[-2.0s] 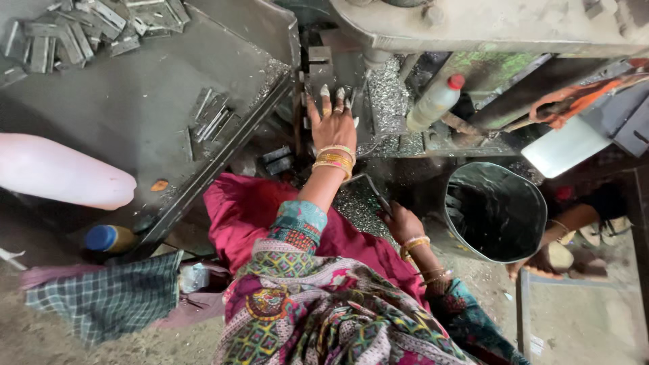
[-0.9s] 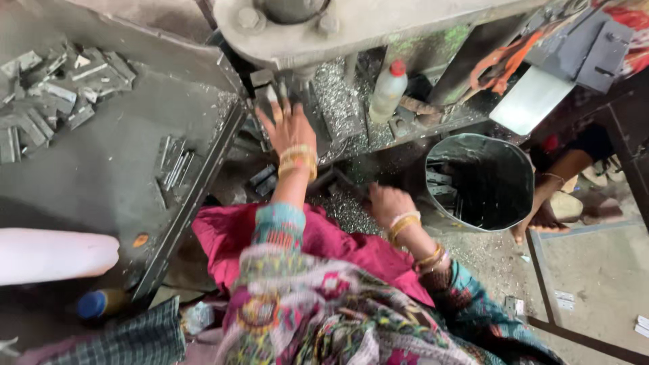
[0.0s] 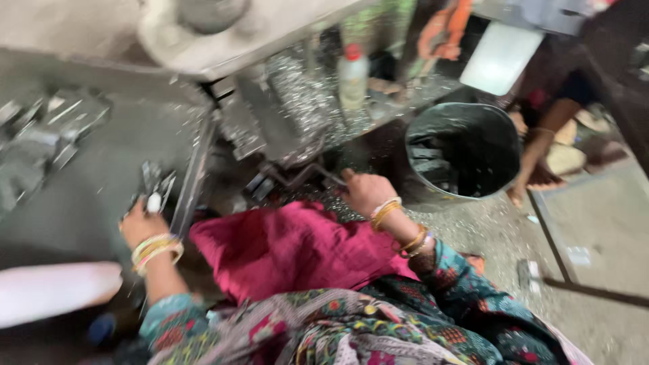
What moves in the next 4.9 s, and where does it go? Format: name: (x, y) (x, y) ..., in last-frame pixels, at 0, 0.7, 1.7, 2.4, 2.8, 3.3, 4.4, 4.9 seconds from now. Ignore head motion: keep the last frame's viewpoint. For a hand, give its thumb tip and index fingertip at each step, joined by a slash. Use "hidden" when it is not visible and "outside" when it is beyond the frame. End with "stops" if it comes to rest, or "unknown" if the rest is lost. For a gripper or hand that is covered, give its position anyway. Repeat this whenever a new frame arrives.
bent metal lever handle: (327, 174) (325, 170) (337, 167) (332, 176) (327, 176) (330, 171) (342, 173) (337, 174)
metal hinge: (154, 189) (257, 118) (255, 109) (244, 95) (280, 154) (271, 139) (253, 104) (232, 114)
left hand: (151, 210)/(147, 200) (268, 136)/(269, 127) (267, 121)/(263, 111) (263, 111)/(258, 100) (290, 153)/(285, 143) (290, 149)/(279, 138) (274, 122)/(270, 109) (253, 119)/(246, 108)
right hand: (341, 192)/(351, 179) (337, 186)/(349, 173) (357, 187)/(367, 179) (348, 200)/(356, 190) (335, 169)/(346, 160) (348, 186)/(354, 167) (361, 193)/(372, 192) (356, 187)/(361, 170)

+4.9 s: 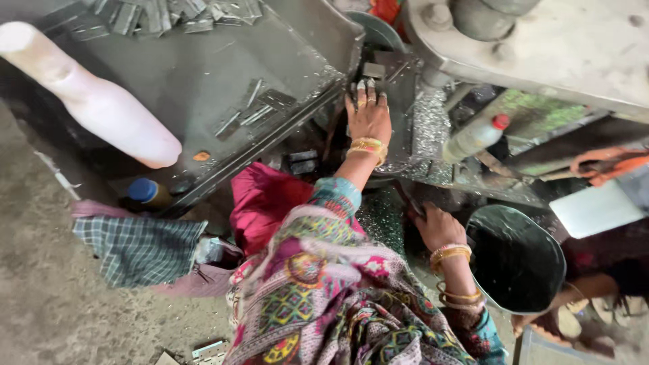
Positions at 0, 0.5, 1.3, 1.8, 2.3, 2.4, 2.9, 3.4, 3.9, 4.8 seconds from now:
bent metal lever handle: (404, 196) (408, 198) (405, 202) (399, 207) (401, 203) (400, 205) (406, 199) (405, 195) (397, 204) (397, 207)
metal hinge: (277, 99) (286, 99) (388, 120) (396, 116) (394, 108) (395, 109) (395, 121) (397, 131) (391, 117) (397, 96)
left hand: (382, 106)/(380, 94) (287, 114)/(286, 96) (398, 144)/(385, 139) (394, 135)/(393, 117) (392, 126)/(394, 108) (391, 125)/(394, 108) (404, 142)/(389, 121) (400, 141)/(398, 137) (398, 136)/(384, 123) (395, 117)/(393, 105)
right hand: (414, 217)/(425, 207) (411, 217)/(424, 210) (411, 223)/(422, 212) (399, 230)/(408, 227) (400, 225)/(411, 219) (405, 230)/(417, 230) (425, 206)/(437, 202) (420, 205)/(433, 192) (400, 229)/(408, 227) (402, 231)/(410, 226)

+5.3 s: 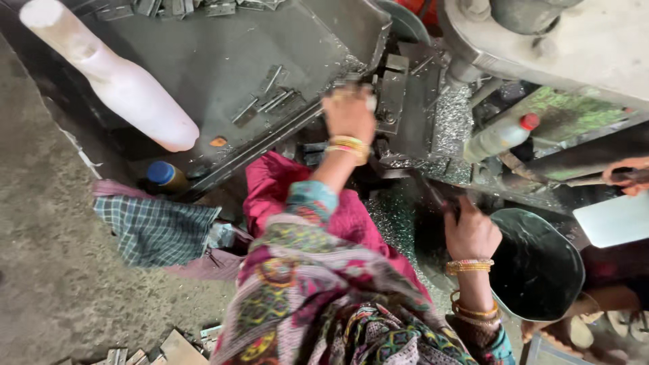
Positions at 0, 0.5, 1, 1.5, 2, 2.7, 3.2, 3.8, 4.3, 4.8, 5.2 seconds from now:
bent metal lever handle: (430, 191) (428, 190) (425, 189) (424, 190) (422, 191) (406, 201) (405, 197) (407, 206) (424, 178) (420, 184) (409, 207)
metal hinge: (274, 100) (279, 97) (346, 92) (459, 188) (413, 129) (408, 115) (412, 99) (425, 97) (427, 124) (411, 127) (419, 114)
left hand: (363, 107)/(364, 94) (274, 102)/(270, 94) (336, 95)/(335, 86) (442, 183)/(446, 171) (408, 144)/(407, 130) (404, 127)/(394, 124) (401, 115)/(399, 103) (409, 110)/(410, 99) (411, 138)/(411, 126) (404, 146)/(398, 131) (411, 129)/(405, 112)
right hand: (445, 205)/(460, 199) (446, 196)/(456, 199) (440, 195)/(451, 201) (456, 188)/(459, 184) (436, 209)/(445, 192) (412, 222)/(423, 221) (410, 220)/(419, 227) (402, 227)/(412, 230) (433, 185)/(449, 184) (429, 195)/(446, 189) (407, 227)/(415, 224)

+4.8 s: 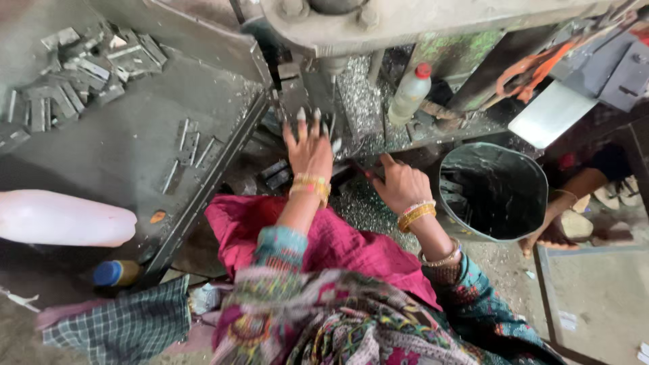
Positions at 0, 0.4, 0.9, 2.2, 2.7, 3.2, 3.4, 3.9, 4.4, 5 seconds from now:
bent metal lever handle: (360, 169) (371, 190) (365, 178) (364, 190) (365, 177) (366, 174) (365, 176) (363, 176) (363, 178) (376, 185)
metal hinge: (322, 124) (325, 108) (315, 92) (308, 96) hidden hidden hidden hidden hidden hidden
metal hinge: (192, 148) (192, 148) (192, 148) (192, 148) (191, 143) (185, 147) (184, 150) (280, 99) (316, 119) (303, 100)
left hand: (333, 140)/(323, 128) (332, 121)/(322, 108) (324, 118)/(321, 107) (320, 113)/(316, 102) (205, 137)/(183, 128) (205, 152)/(183, 149) (195, 155)/(187, 152) (299, 109)/(294, 98) (336, 135)/(320, 119) (322, 117)/(314, 103)
right hand: (371, 176)/(385, 163) (377, 209)/(384, 203) (374, 203)/(385, 200) (375, 210)/(386, 203) (379, 186)/(394, 176) (380, 186)/(394, 173) (379, 190)/(393, 175) (375, 188)/(388, 173) (367, 196)/(382, 177) (389, 207)/(397, 203)

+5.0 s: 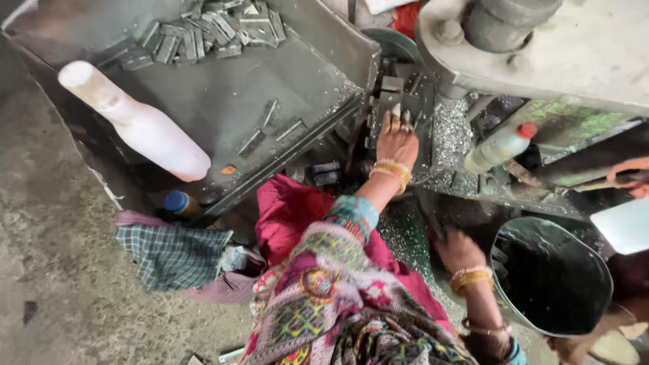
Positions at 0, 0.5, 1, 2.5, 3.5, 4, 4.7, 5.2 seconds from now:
bent metal lever handle: (428, 213) (426, 218) (421, 213) (433, 204) (422, 210) (416, 218) (436, 204) (437, 206)
metal hinge: (408, 109) (409, 116) (412, 107) (418, 142) (411, 109) (410, 105) hidden hidden
left hand: (408, 132)/(404, 116) (407, 135)/(406, 122) (406, 131)/(408, 117) (423, 152)/(423, 141) (408, 134)/(405, 125) (409, 129)/(409, 113) (280, 119)/(270, 109) (281, 125)/(271, 114)
right hand: (435, 239)/(443, 238) (429, 239)/(436, 237) (426, 244)/(437, 246) (452, 201)/(460, 202) (428, 236)/(438, 237) (423, 244)/(430, 241) (455, 212)/(470, 216) (456, 213)/(468, 216)

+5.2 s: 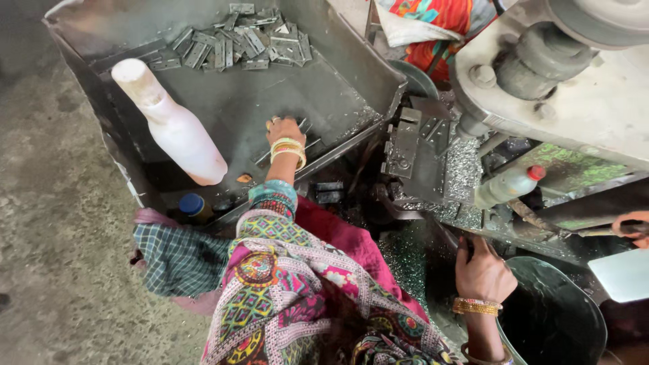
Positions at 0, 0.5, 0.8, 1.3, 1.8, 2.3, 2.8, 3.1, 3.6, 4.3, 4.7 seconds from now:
bent metal lever handle: (444, 230) (445, 229) (443, 228) (440, 227) (442, 232) (442, 231) (444, 236) (442, 234) (441, 236) (436, 236) (428, 236)
metal hinge: (310, 147) (310, 147) (310, 147) (310, 147) (311, 143) (312, 138) (310, 143) (303, 145) (291, 150) (412, 155) (421, 172)
metal hinge: (264, 160) (264, 160) (264, 160) (264, 160) (264, 160) (264, 160) (264, 160) (264, 160) (254, 150) (268, 152) (268, 152)
left hand: (299, 135)/(291, 124) (292, 135)/(280, 115) (288, 134)/(284, 118) (299, 126)/(293, 112) (315, 137)/(310, 126) (311, 141)/(296, 129) (316, 148)/(300, 122) (299, 135)/(290, 129) (286, 139)/(265, 129) (398, 152)/(403, 141) (420, 190)/(412, 178)
right hand: (462, 239)/(473, 243) (463, 239)/(475, 245) (463, 237)/(473, 242) (460, 240)/(471, 246) (462, 240)/(473, 248) (459, 243)/(472, 249) (460, 247)/(471, 250) (458, 250)/(470, 247) (458, 252)/(471, 252) (448, 250)/(462, 251) (439, 254)/(449, 249)

